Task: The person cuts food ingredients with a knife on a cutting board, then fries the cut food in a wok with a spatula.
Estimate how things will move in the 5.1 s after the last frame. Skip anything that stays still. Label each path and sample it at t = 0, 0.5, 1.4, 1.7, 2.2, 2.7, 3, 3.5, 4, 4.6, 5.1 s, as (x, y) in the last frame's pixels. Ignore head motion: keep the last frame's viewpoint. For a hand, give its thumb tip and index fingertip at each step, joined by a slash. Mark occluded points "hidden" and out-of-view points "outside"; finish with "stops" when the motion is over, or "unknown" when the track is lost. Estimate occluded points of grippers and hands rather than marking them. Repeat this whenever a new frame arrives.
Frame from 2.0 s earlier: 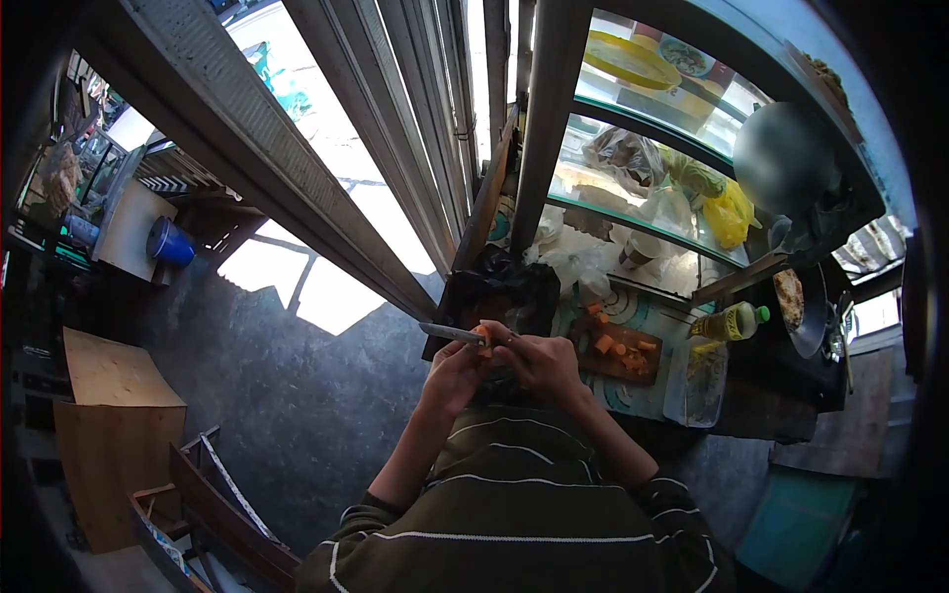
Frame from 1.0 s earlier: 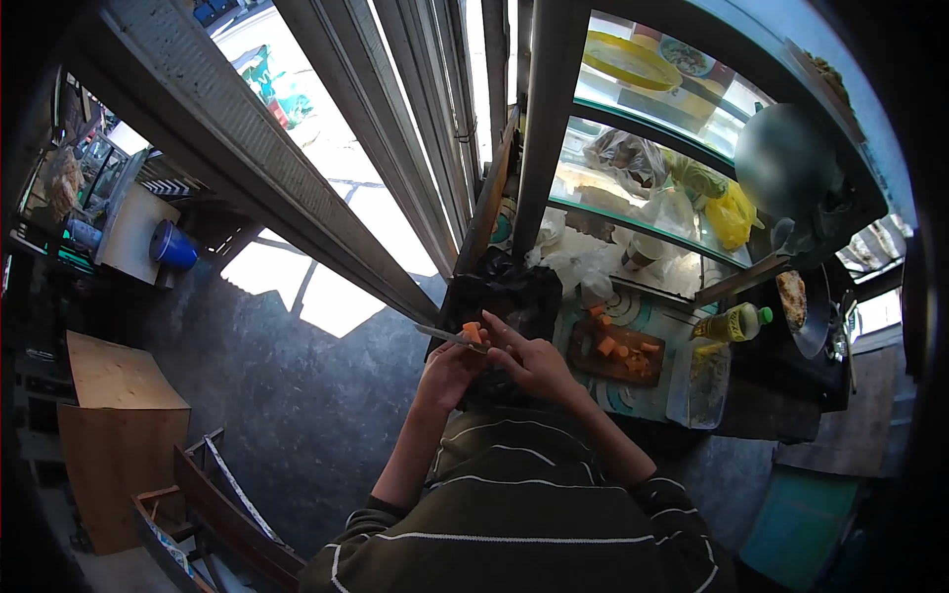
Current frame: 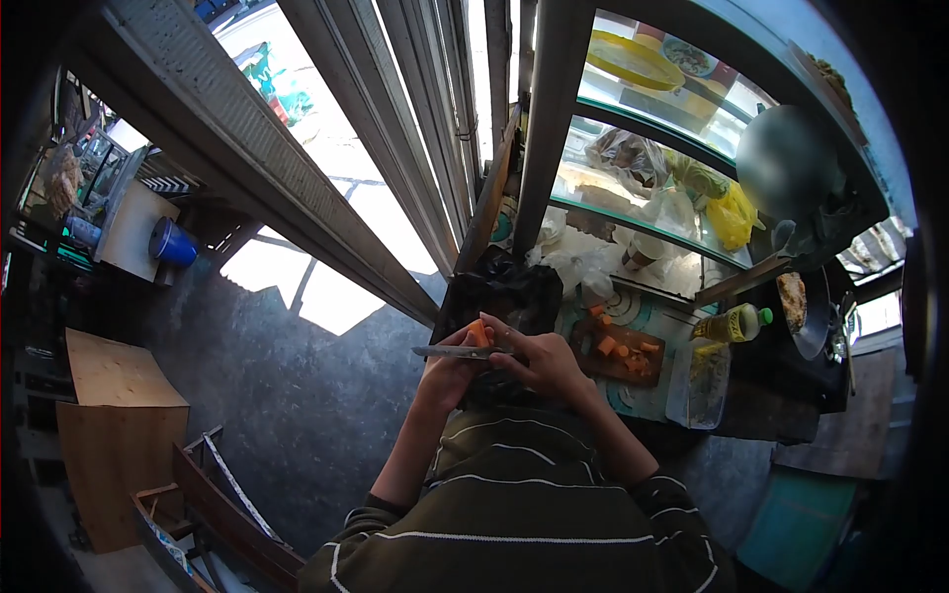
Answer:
small kitchen knife: (461, 351) (459, 360) (461, 344) (462, 356) (463, 334) (464, 333) (470, 307) (474, 308) (515, 310) hidden hidden
left hand: (464, 334)/(480, 323) (467, 334)/(484, 328) (475, 340)/(493, 334) (466, 335)/(485, 328) (473, 343)/(487, 336) (474, 341)/(487, 335) (476, 340)/(487, 330) (469, 334)/(462, 321) (476, 325)/(470, 312) (641, 343)/(642, 336) (655, 341)/(648, 330)
right hand: (496, 358)/(491, 311) (494, 364)/(486, 318) (493, 361)/(487, 319) (498, 363)/(489, 321) (496, 353)/(488, 318) (501, 350)/(488, 321) (502, 337)/(492, 308) (502, 332)/(493, 320) (534, 341)/(536, 317) (660, 376)/(675, 360) (783, 399)/(787, 394)

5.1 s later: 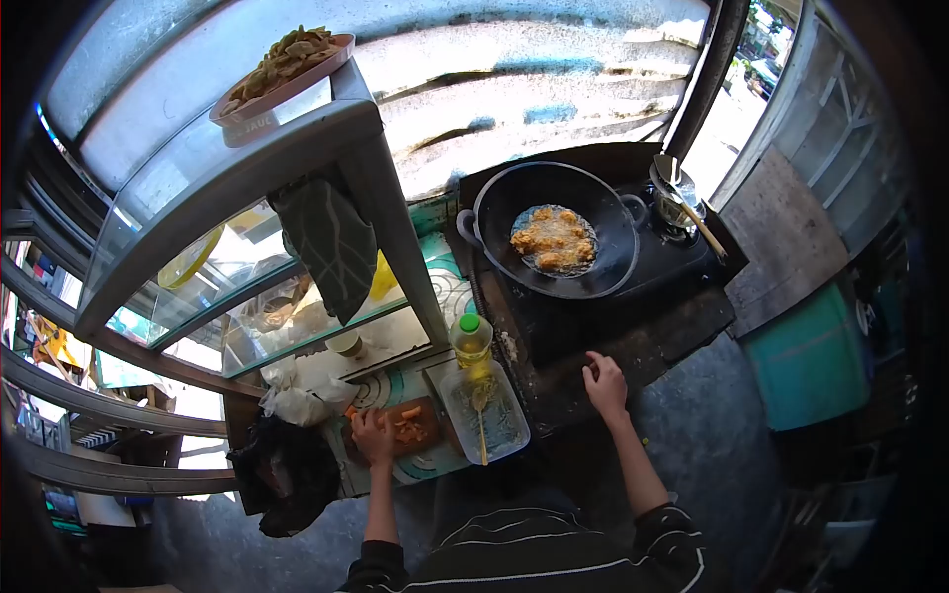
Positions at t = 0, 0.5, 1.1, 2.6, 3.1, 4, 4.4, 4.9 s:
metal skimmer with wooden handle: (685, 206) (685, 206) (685, 206) (515, 246) (542, 233) (548, 250) (533, 251) (547, 258)
metal spatula with black handle: (679, 211) (679, 211) (679, 211) (630, 224) (623, 228) (638, 197) (623, 235) (643, 221)
batch of golden fritters: (553, 239) (553, 239) (553, 239) (555, 240) (563, 231) (544, 229) (525, 228) (541, 234)
left hand: (386, 416)/(376, 411) (404, 425)/(394, 418) (708, 252)/(702, 261) (508, 282)/(488, 289) (552, 268)/(545, 279) (559, 295)/(566, 304) (554, 296)/(558, 302) (551, 297)/(562, 307)
right hand: (588, 366)/(594, 354) (592, 343)/(595, 351) (723, 234)/(714, 241) (687, 213)/(691, 213) (677, 250)/(674, 239) (702, 232)/(703, 219) (684, 256)/(683, 247) (697, 197)/(698, 184)

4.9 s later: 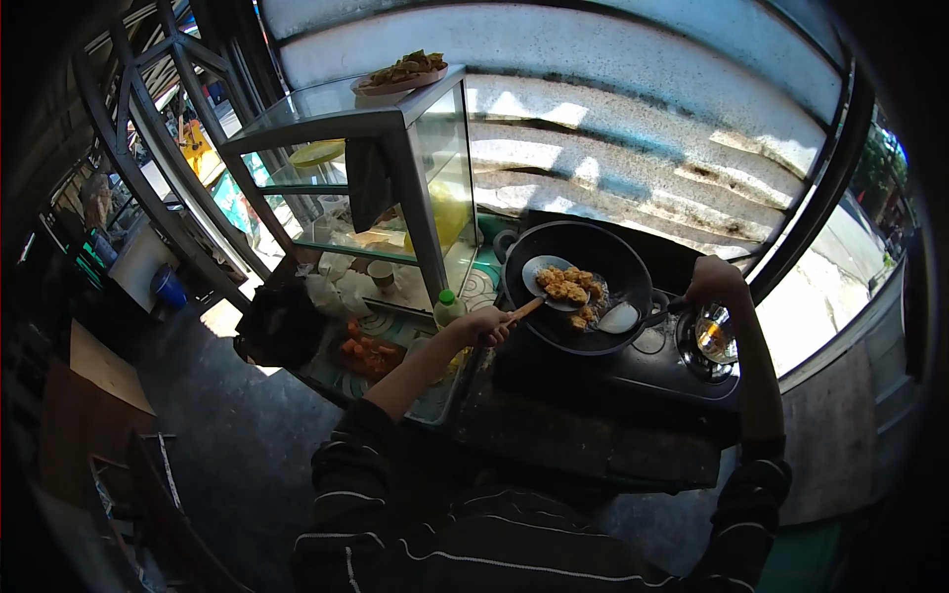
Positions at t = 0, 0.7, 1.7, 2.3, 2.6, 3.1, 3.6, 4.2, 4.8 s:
metal skimmer with wooden handle: (543, 295) (539, 289) (533, 293) (549, 303) (546, 301) (535, 271) (532, 273) (535, 282) (563, 296)
metal spatula with black handle: (647, 313) (603, 312) (635, 333) (615, 290) (648, 277) (616, 329) (601, 338) (651, 304) (628, 287)
batch of golden fritters: (565, 285) (565, 274) (557, 281) (567, 287) (568, 286) (553, 252) (549, 253) (555, 265) (580, 276)
left hand: (508, 312)/(512, 325) (495, 309)/(504, 319) (495, 318)/(501, 326) (512, 327)/(515, 339) (503, 330)/(506, 342) (486, 309)/(490, 319) (483, 310)/(491, 318) (492, 316)/(499, 325) (522, 323)/(529, 334)
right hand: (688, 299)/(700, 290) (630, 345)/(640, 345) (677, 361)/(684, 360) (651, 336)/(661, 325) (681, 325)/(691, 320) (659, 366)/(664, 358) (653, 370)/(657, 363) (696, 343)/(702, 339) (671, 326)/(679, 319)

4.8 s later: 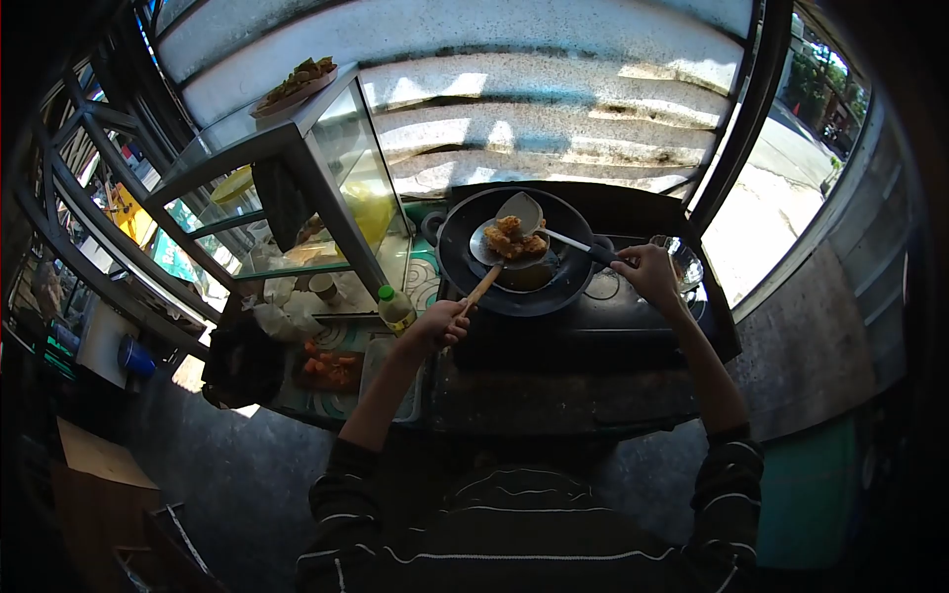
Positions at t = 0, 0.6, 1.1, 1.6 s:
metal skimmer with wooden handle: (498, 262) (489, 260) (473, 252) (467, 252)
metal spatula with black handle: (560, 237) (580, 219) (565, 277) (556, 277)
batch of golden fritters: (513, 239) (500, 238) (484, 227) (477, 228)
left hand: (461, 299)/(472, 308) (451, 305)/(459, 316) (433, 299)/(443, 309) (428, 303)/(439, 310)
right hand: (614, 266)/(621, 256) (629, 267)/(636, 254) (612, 310)/(620, 301) (604, 307)/(611, 297)

